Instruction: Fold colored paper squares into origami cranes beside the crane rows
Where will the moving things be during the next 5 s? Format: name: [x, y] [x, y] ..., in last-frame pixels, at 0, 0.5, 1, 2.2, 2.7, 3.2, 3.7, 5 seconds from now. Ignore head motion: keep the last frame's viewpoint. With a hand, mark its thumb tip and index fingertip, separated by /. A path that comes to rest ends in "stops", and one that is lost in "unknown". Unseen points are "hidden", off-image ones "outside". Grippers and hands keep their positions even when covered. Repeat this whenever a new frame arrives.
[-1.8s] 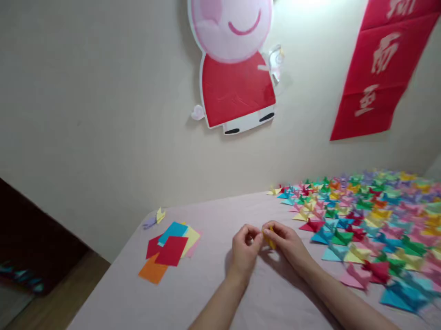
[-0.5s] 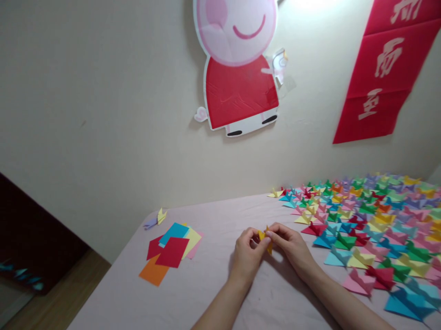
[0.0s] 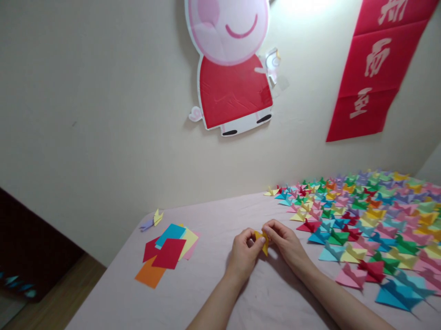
yellow origami crane: [262, 241] [261, 232] [259, 231] [260, 233] [260, 229] [257, 226] [258, 228] [260, 236]
left hand: [264, 237]/[261, 244] [262, 231]/[257, 239] [256, 227]/[255, 236] [261, 235]/[256, 241] [259, 233]/[257, 240] [258, 233]/[255, 233] [257, 233]/[249, 233] [263, 237]/[259, 244]

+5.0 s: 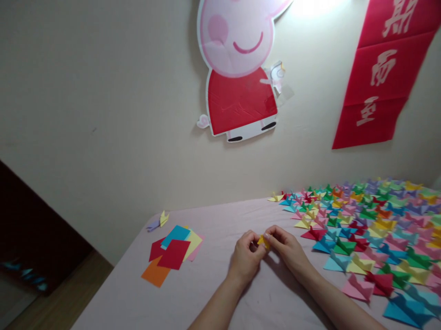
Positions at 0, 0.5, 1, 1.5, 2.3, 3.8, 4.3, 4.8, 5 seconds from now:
yellow origami crane: [263, 242] [263, 240] [268, 239] [264, 241] [261, 236] [259, 235] [256, 234] [258, 234] [260, 234]
left hand: [266, 243]/[262, 250] [269, 245]/[265, 256] [267, 242]/[262, 249] [272, 247]/[266, 251] [266, 241]/[263, 250] [260, 242]/[263, 228] [254, 236]/[261, 233] [259, 238]/[263, 238] [261, 238]/[264, 236]
right hand: [264, 234]/[268, 241] [266, 232]/[267, 240] [269, 230]/[272, 240] [266, 233]/[270, 241] [267, 238]/[267, 232] [268, 236]/[263, 237] [266, 239]/[259, 240] [259, 245]/[259, 250] [261, 243]/[260, 249]

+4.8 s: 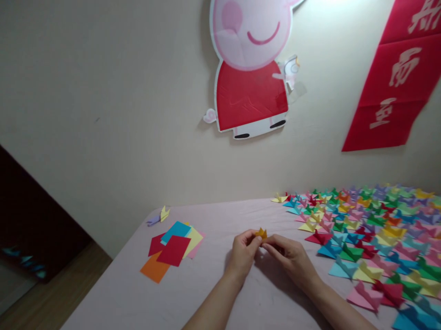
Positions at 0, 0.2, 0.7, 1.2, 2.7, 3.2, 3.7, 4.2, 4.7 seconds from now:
yellow origami crane: [262, 235] [264, 235] [263, 239] [268, 243] [270, 252] [270, 248] [270, 250] [257, 234] [263, 232]
left hand: [263, 238]/[266, 239] [265, 238]/[268, 237] [264, 240]/[266, 235] [269, 245]/[260, 239] [269, 251]/[271, 249] [271, 251]/[272, 249] [272, 246]/[271, 248] [259, 233]/[257, 233] [267, 238]/[264, 237]
right hand: [263, 245]/[263, 251] [265, 244]/[264, 249] [272, 234]/[274, 244] [269, 237]/[267, 238] [269, 238]/[267, 243] [271, 236]/[269, 242] [270, 236]/[271, 242] [268, 243]/[263, 243] [266, 240]/[268, 249]

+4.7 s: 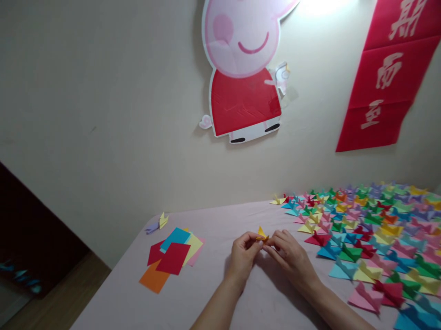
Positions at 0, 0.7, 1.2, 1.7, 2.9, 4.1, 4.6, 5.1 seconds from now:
yellow origami crane: [262, 236] [263, 243] [265, 245] [265, 247] [268, 253] [269, 257] [268, 252] [269, 251]
left hand: [266, 242]/[263, 241] [266, 244]/[264, 242] [263, 242]/[262, 244] [262, 240]/[261, 244] [267, 252]/[271, 253] [268, 255]/[274, 257] [268, 251]/[270, 254] [268, 251]/[270, 251]
right hand: [265, 244]/[268, 253] [269, 240]/[270, 246] [266, 241]/[271, 249] [265, 242]/[269, 251] [269, 241]/[271, 247] [269, 243]/[273, 251] [271, 239]/[267, 239] [273, 239]/[270, 240]

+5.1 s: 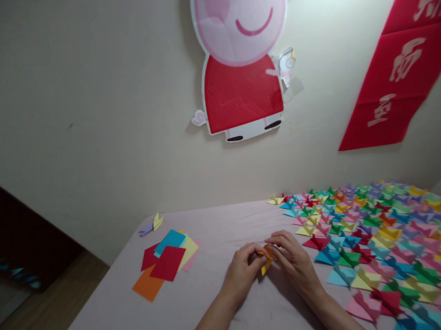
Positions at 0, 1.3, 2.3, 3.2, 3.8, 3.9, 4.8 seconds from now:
yellow origami crane: [267, 259] [260, 252] [261, 253] [262, 255] [266, 263] [267, 265] [264, 258]
left hand: [266, 259]/[268, 259] [260, 252]/[262, 251] [254, 258]/[255, 247] [252, 260]/[264, 252] [256, 263]/[262, 244] [259, 263]/[263, 243] [260, 259]/[262, 245]
right hand: [271, 246]/[268, 248] [266, 253]/[266, 258] [266, 256]/[268, 265] [273, 247]/[272, 248] [266, 251]/[267, 256] [268, 251]/[269, 259] [267, 246]/[267, 254]

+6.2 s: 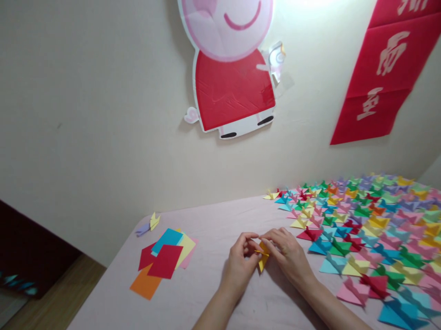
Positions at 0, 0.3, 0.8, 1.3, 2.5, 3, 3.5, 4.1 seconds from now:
yellow origami crane: [263, 255] [262, 257] [252, 243] [252, 243] [257, 246] [258, 252] [260, 254] [257, 249]
left hand: [261, 255]/[258, 239] [261, 254]/[257, 239] [251, 241]/[242, 230] [252, 242]/[243, 232] [251, 239]/[254, 246] [258, 244]/[257, 248] [260, 246]/[258, 252] [254, 242]/[255, 246]
right hand: [263, 238]/[259, 245] [263, 239]/[261, 245] [261, 247]/[255, 251] [260, 248]/[255, 251] [261, 240]/[265, 248] [260, 242]/[264, 253] [265, 237]/[267, 251] [259, 243]/[262, 250]

